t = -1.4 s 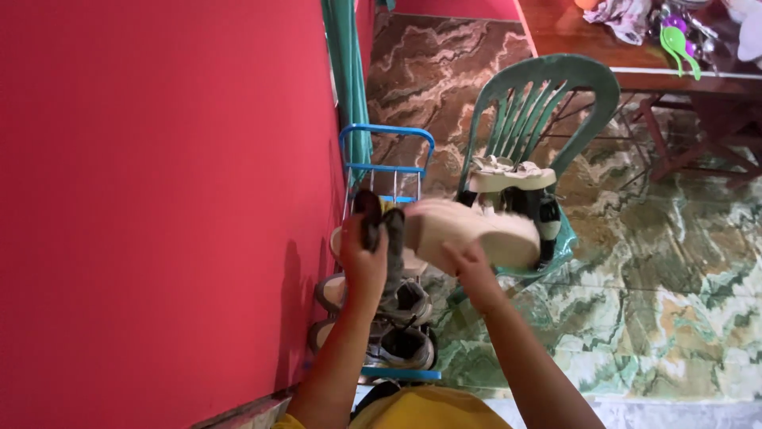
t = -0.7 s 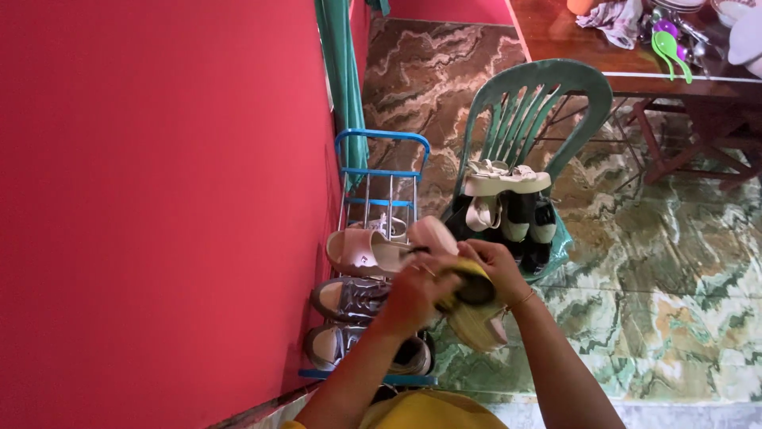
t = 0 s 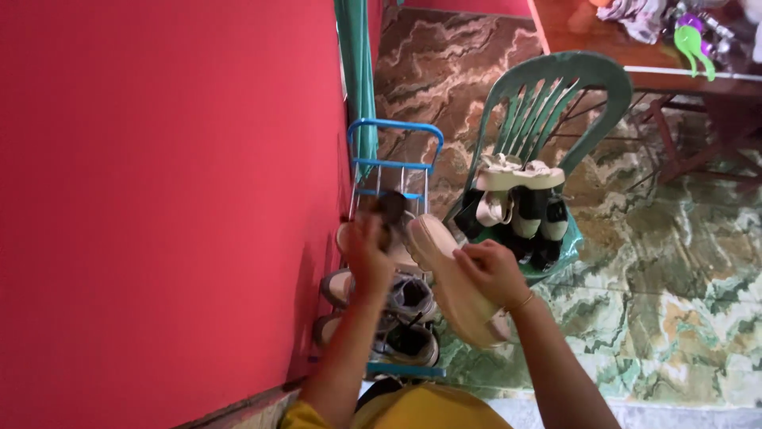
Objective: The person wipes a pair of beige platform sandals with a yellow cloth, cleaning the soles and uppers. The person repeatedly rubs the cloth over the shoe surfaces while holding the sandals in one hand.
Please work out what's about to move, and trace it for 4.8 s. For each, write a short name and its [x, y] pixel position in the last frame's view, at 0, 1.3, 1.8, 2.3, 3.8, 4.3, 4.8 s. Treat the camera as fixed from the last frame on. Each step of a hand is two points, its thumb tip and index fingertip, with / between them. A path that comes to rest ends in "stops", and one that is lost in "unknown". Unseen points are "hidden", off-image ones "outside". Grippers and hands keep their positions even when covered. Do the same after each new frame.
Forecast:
beige platform slide sandal: [455, 284] [479, 292] [496, 228] [485, 232] [473, 236] [454, 233] [437, 235]
yellow and dark grey cloth: [389, 217] [397, 232] [446, 249] [442, 249] [422, 216] [380, 214] [334, 206]
left hand: [399, 234]/[389, 216] [408, 232]/[398, 216] [444, 252]/[438, 245] [448, 260]/[440, 246] [414, 233]/[413, 218] [380, 219]/[375, 212] [371, 206]/[350, 195]
right hand: [459, 256]/[467, 268] [484, 259]/[485, 256] [446, 242]/[437, 235] [470, 232]/[477, 230] [474, 254]/[467, 253] [496, 218]/[444, 216] [475, 214]/[454, 221]

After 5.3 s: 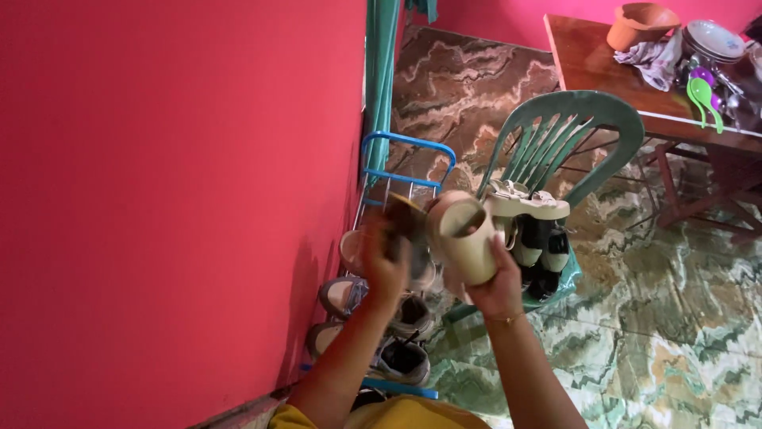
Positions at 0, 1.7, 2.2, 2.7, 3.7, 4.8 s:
beige platform slide sandal: [463, 241] [480, 254] [489, 257] [501, 261] [465, 243] [463, 239]
yellow and dark grey cloth: [405, 230] [390, 220] [444, 248] [464, 255] [419, 226] [467, 289]
left hand: [417, 240]/[403, 225] [406, 232]/[388, 219] [433, 248]/[432, 240] [448, 260]/[444, 228] [424, 240]/[413, 222] [467, 284]/[464, 263]
right hand: [498, 231]/[480, 230] [427, 265]/[434, 267] [427, 276]/[433, 270] [432, 278]/[439, 272] [482, 237]/[465, 234] [508, 249]/[487, 264]

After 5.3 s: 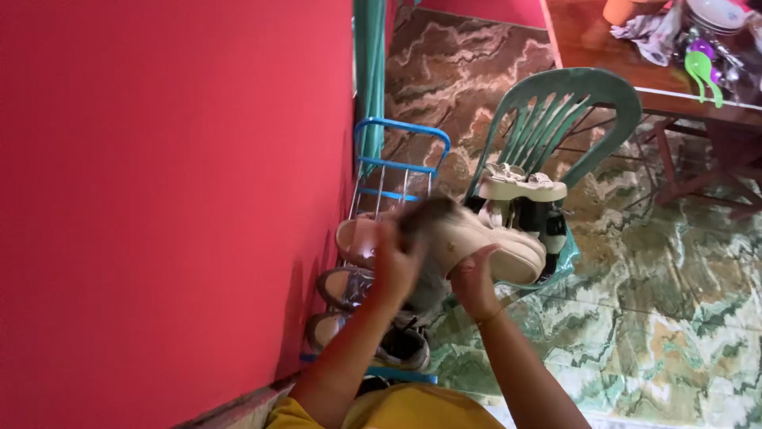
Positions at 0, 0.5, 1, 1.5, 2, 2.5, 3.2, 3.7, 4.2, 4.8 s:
beige platform slide sandal: [482, 244] [462, 244] [464, 241] [460, 240] [461, 249] [455, 231] [466, 230] [467, 226] [489, 220] [498, 214]
yellow and dark grey cloth: [423, 238] [406, 220] [435, 239] [400, 223] [432, 237] [440, 227] [455, 278] [446, 269] [428, 264] [408, 233]
left hand: [438, 238]/[424, 218] [390, 217]/[399, 208] [418, 227]/[421, 229] [394, 227]/[396, 211] [411, 234]/[414, 215] [423, 254]/[427, 224] [447, 271]/[454, 252] [451, 265]/[446, 248] [431, 255]/[421, 246] [411, 239]/[398, 224]
right hand: [462, 268]/[472, 245] [433, 267]/[427, 259] [424, 276]/[423, 276] [429, 265]/[424, 256] [455, 251]/[434, 249] [507, 222]/[460, 224] [503, 232]/[484, 233] [501, 234]/[486, 230] [526, 227]/[511, 223] [538, 219]/[524, 212]

